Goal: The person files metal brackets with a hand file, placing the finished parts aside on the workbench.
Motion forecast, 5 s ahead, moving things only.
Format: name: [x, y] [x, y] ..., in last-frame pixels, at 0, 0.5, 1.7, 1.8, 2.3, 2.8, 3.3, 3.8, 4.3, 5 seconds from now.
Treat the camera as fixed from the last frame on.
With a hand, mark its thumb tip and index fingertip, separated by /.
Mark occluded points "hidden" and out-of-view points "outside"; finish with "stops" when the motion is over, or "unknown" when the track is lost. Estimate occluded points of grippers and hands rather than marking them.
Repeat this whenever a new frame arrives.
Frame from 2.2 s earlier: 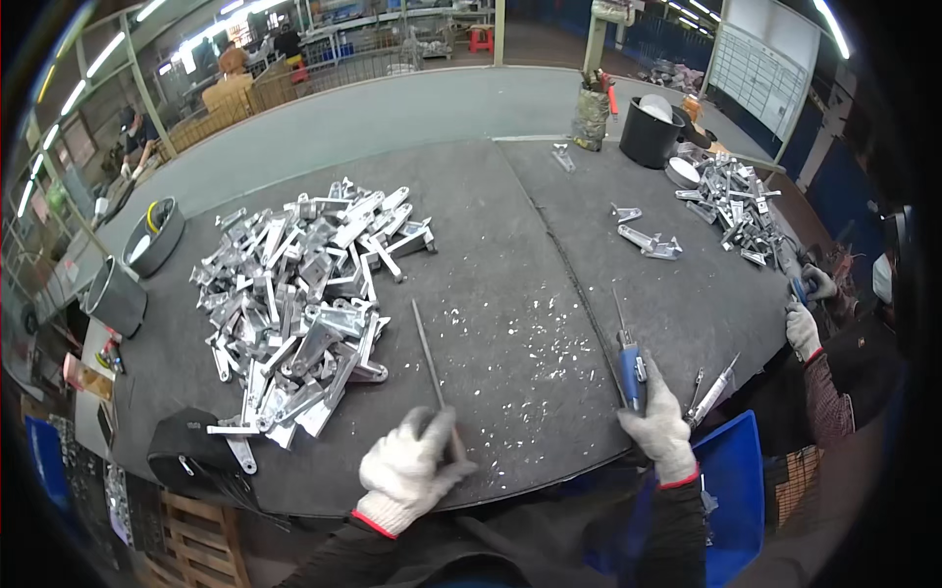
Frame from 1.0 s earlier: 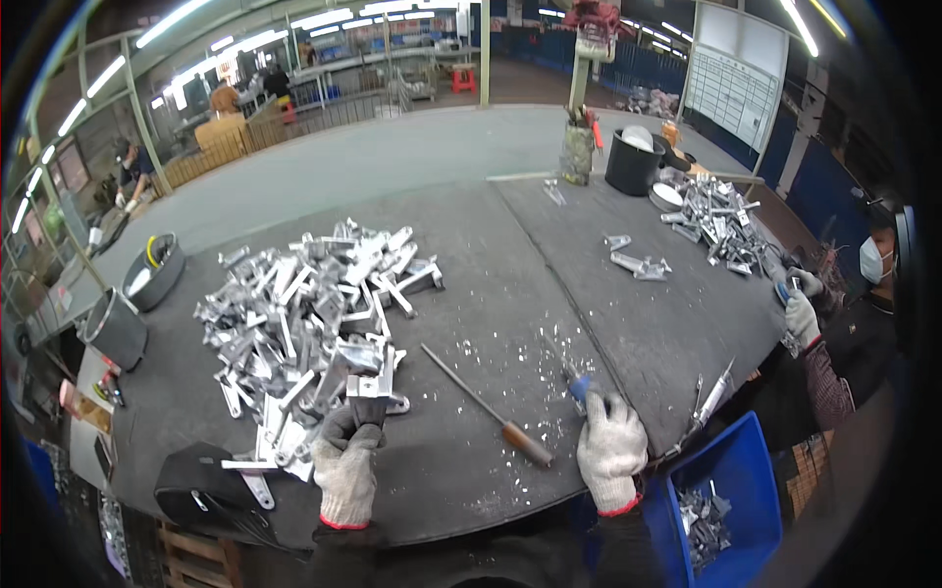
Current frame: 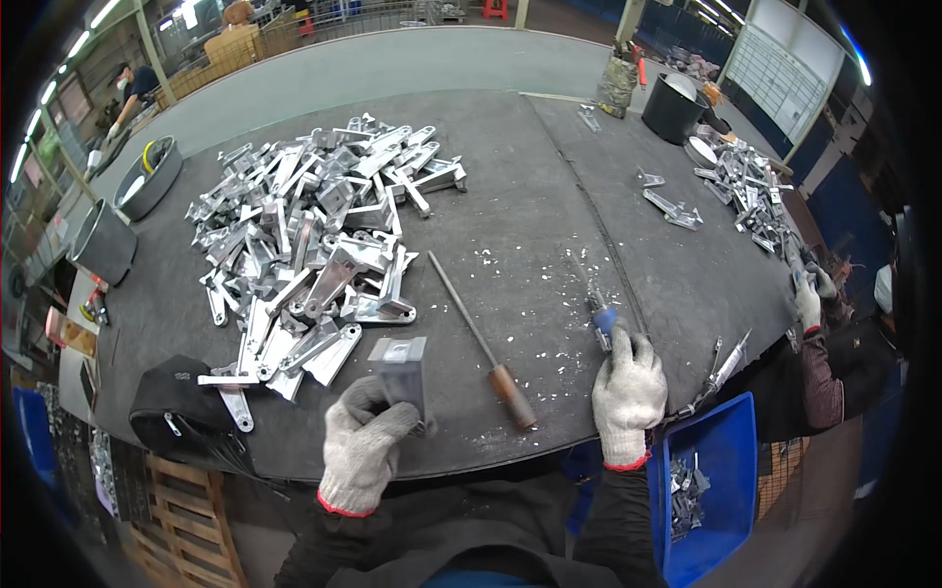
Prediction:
round file with wooden handle: [486, 347] [486, 347] [486, 347] [486, 347] [486, 347] [486, 347] [486, 347] [486, 347] [519, 407] [497, 475]
blue pneumatic filing tool: [605, 320] [607, 319] [610, 320] [603, 316] [613, 338] stops
silver metal bracket: [402, 376] [404, 404] [420, 441] [409, 446] [393, 446] [318, 433] stops
silver metal bracket: hidden hidden hidden hidden [415, 284] [444, 406] [446, 440] [405, 439] [415, 420] [446, 397]
left hand: [404, 413]/[404, 401] [383, 400]/[401, 398] [408, 459]/[410, 428] [351, 452]/[350, 433] [451, 458]/[441, 422] [343, 478]/[354, 451] [438, 424]/[462, 405] [373, 410]/[401, 400] [415, 420]/[420, 386] [435, 425]/[468, 389]
right hand: [614, 360]/[620, 325] [615, 358]/[622, 323] [613, 357]/[621, 314] [580, 364]/[591, 311] [426, 317]/[418, 289] [462, 456]/[460, 441] [478, 480]/[461, 440] [514, 409]/[519, 363] [553, 475]/[551, 410] [536, 554]/[510, 501]

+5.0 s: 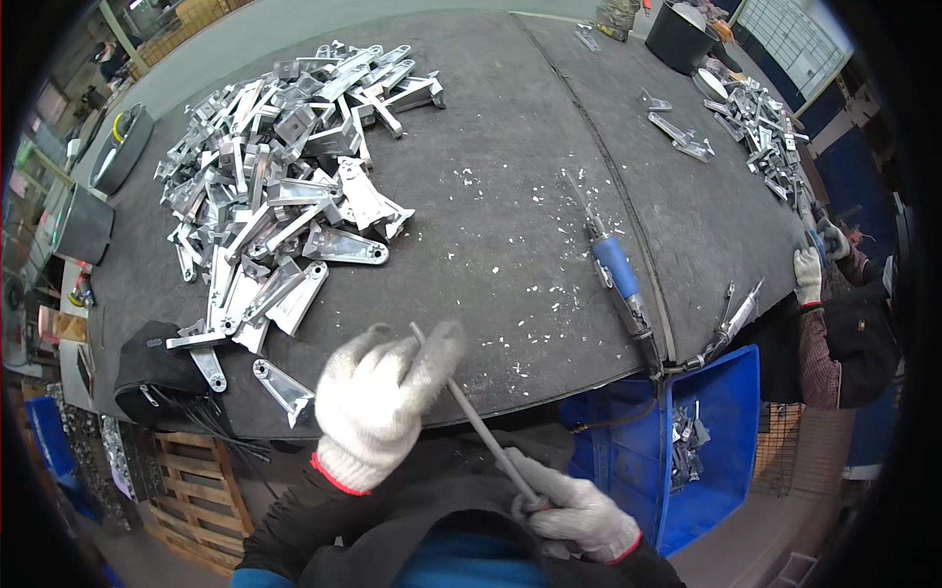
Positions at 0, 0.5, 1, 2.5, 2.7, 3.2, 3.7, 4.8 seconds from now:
round file with wooden handle: [483, 431] [550, 421] [529, 434] [511, 453] [509, 465] [504, 434] [525, 420] [553, 300]
silver metal bracket: [419, 343] [444, 322] [460, 374] [469, 393] [471, 394] [457, 399] [388, 405] [492, 393]
left hand: [411, 374]/[444, 332] [430, 375]/[442, 346] [465, 373]/[465, 310] [451, 402]/[459, 371] [451, 404]/[459, 373] [440, 415]/[468, 369] [405, 428]/[417, 364] [460, 385]/[472, 364]
right hand: [525, 523]/[499, 458] [552, 496]/[567, 441] [548, 479]/[550, 436] [535, 513]/[532, 467] [534, 524]/[535, 483] [567, 488]/[549, 457] [528, 482]/[535, 436] [505, 421]/[516, 377]

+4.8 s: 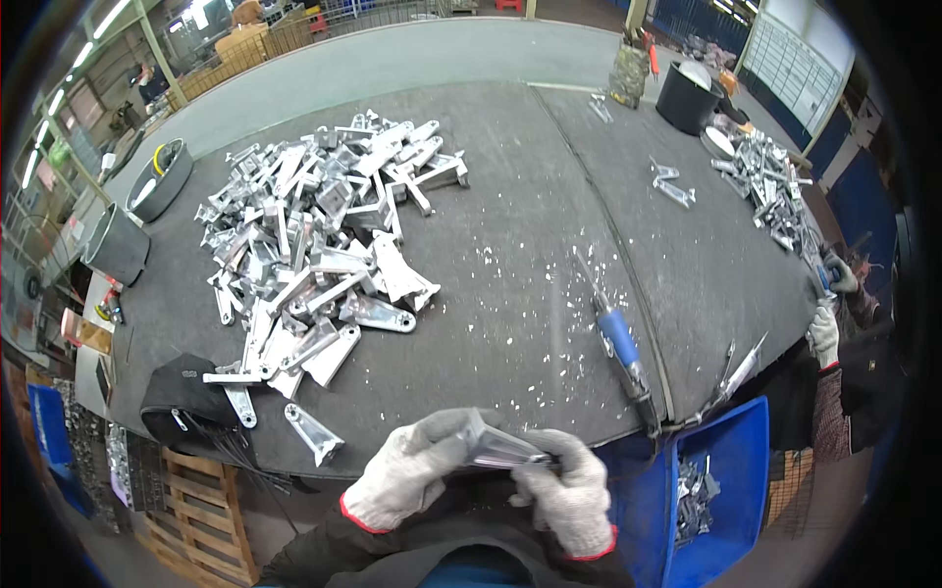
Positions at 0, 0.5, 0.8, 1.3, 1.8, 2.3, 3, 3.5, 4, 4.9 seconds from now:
round file with wooden handle: [558, 367] [697, 293] [671, 262] [629, 212] [645, 326] [700, 319] [564, 462] [549, 465] [549, 470] [496, 500]
blue pneumatic filing tool: [618, 341] [618, 341] [618, 341] [618, 341] [620, 352] [679, 328] stops
silver metal bracket: [500, 447] [653, 313] [625, 286] [570, 250] [579, 285] stops
silver metal bracket: [395, 268] [395, 263] [447, 353] [452, 391] [447, 390] [494, 407] [476, 447] [469, 436] [484, 444] [460, 453]
left hand: [472, 438]/[484, 421] [379, 309]/[378, 294] [435, 407]/[438, 392] [457, 428]/[448, 425] [453, 432]/[448, 426] [492, 443]/[494, 436] [467, 475]/[487, 423] [418, 407]/[440, 395] [482, 488]/[486, 425] [449, 496]/[474, 434]
right hand: [511, 472]/[523, 434] [660, 335]/[662, 327] [639, 309]/[641, 302] [593, 296]/[620, 259] [631, 414]/[649, 388] [672, 385]/[697, 358] [556, 520]/[576, 471] [549, 520]/[563, 474] [562, 523]/[567, 482] [555, 540]/[535, 510]

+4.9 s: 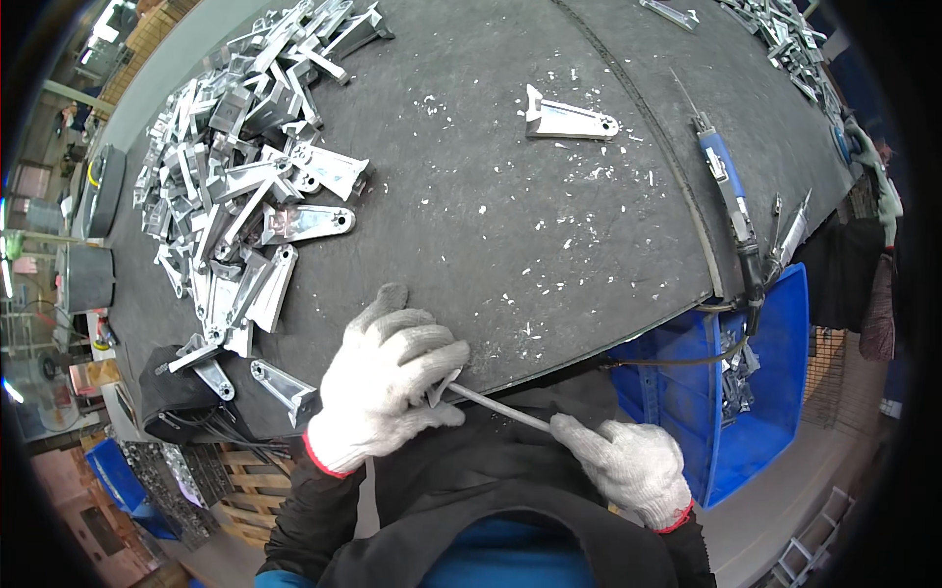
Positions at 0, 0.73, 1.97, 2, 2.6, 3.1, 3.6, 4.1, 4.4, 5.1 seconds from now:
round file with wooden handle: [515, 415] [521, 435] [551, 359] [550, 360] [503, 401] [464, 397] [558, 341] [561, 353] [560, 355] [543, 267]
silver metal bracket: [440, 387] [450, 389] [407, 390] [402, 375] [371, 349] [397, 361] [378, 343] [423, 340] [415, 337] [457, 322]
left hand: [452, 429]/[463, 348] [449, 421]/[465, 351] [443, 435]/[402, 313] [441, 419]/[392, 301] [336, 336]/[335, 320] [387, 382]/[371, 356] [383, 351]/[351, 310] [453, 328]/[398, 292] [461, 332]/[365, 272] [478, 336]/[447, 272]
right hand: [591, 456]/[563, 424] [553, 490]/[521, 429] [575, 427]/[577, 366] [574, 427]/[576, 365] [552, 473]/[533, 414] [515, 474]/[493, 405] [561, 462]/[573, 380] [544, 457]/[552, 395] [537, 458]/[541, 395] [531, 325]/[519, 254]

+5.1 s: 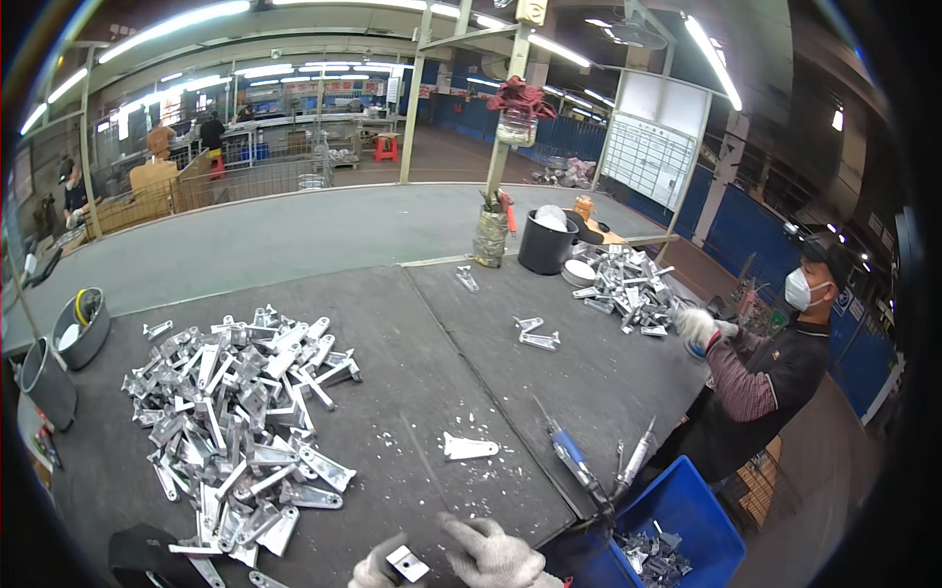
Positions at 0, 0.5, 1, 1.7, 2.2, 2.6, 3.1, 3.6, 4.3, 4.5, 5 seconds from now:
round file with wooden handle: [462, 532] [450, 496] hidden hidden [146, 442] [87, 409] [63, 396] stops
silver metal bracket: [406, 563] [384, 534] hidden hidden hidden hidden hidden hidden hidden hidden hidden
gray tool bucket: [47, 385] [47, 385] [47, 385] [47, 378] [71, 422] [98, 465] [117, 482] [107, 473] [101, 471] [98, 471] [81, 454]
left hand: [421, 571]/[398, 535] [431, 566]/[435, 550] [441, 536]/[440, 534] [54, 413]/[42, 382] [71, 462]/[63, 451] [116, 545]/[93, 524] [147, 578]/[127, 557] [142, 574]/[122, 552] [147, 577]/[127, 557] [147, 578]/[129, 558] [129, 557]/[114, 542]
right hand: [458, 555]/[446, 521] [466, 550]/[447, 530] [497, 512]/[492, 489] [204, 537]/[190, 498] [135, 468]/[115, 443] [58, 389]/[51, 373] [41, 368]/[27, 365] [43, 374]/[32, 364] [69, 420]/[65, 418] [75, 437]/[73, 435] [83, 448]/[84, 444]

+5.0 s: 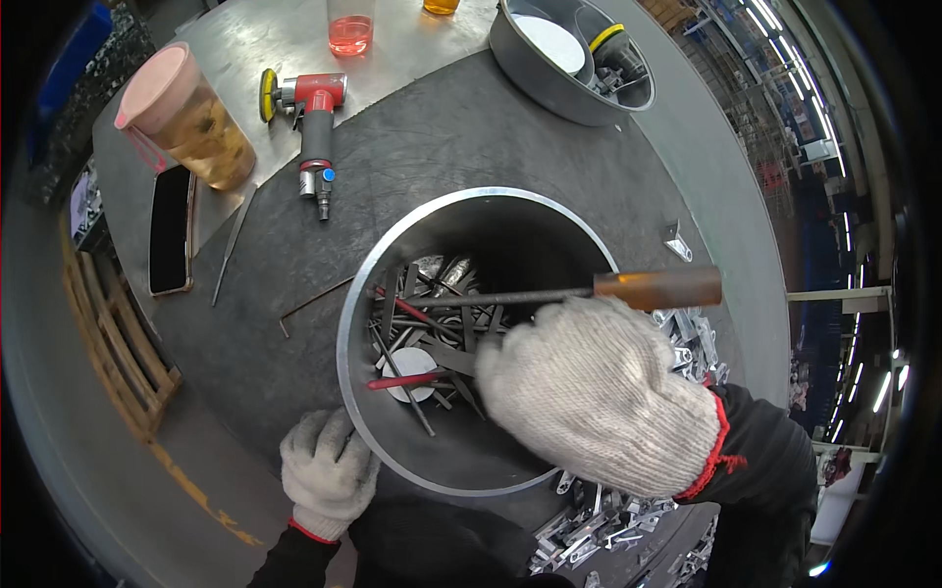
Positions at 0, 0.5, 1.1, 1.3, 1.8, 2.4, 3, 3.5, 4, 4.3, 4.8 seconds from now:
silver metal bracket: hidden hidden outside outside outside [586, 581] outside outside outside stops
thin needle file: hidden hidden [605, 327] [692, 443] [596, 566] outside outside outside outside outside outside
left hand: [371, 455]/[366, 434] [370, 452]/[364, 429] [364, 444]/[364, 426] [355, 441]/[359, 427] [605, 580]/[614, 560] [555, 586]/[597, 565] outside/[568, 583] outside/[568, 586] stops
right hand: [532, 390]/[524, 357] [479, 328]/[474, 309] [594, 342]/[583, 291] [735, 417]/[723, 399] [651, 561]/[656, 538] outside outside outside outside outside outside

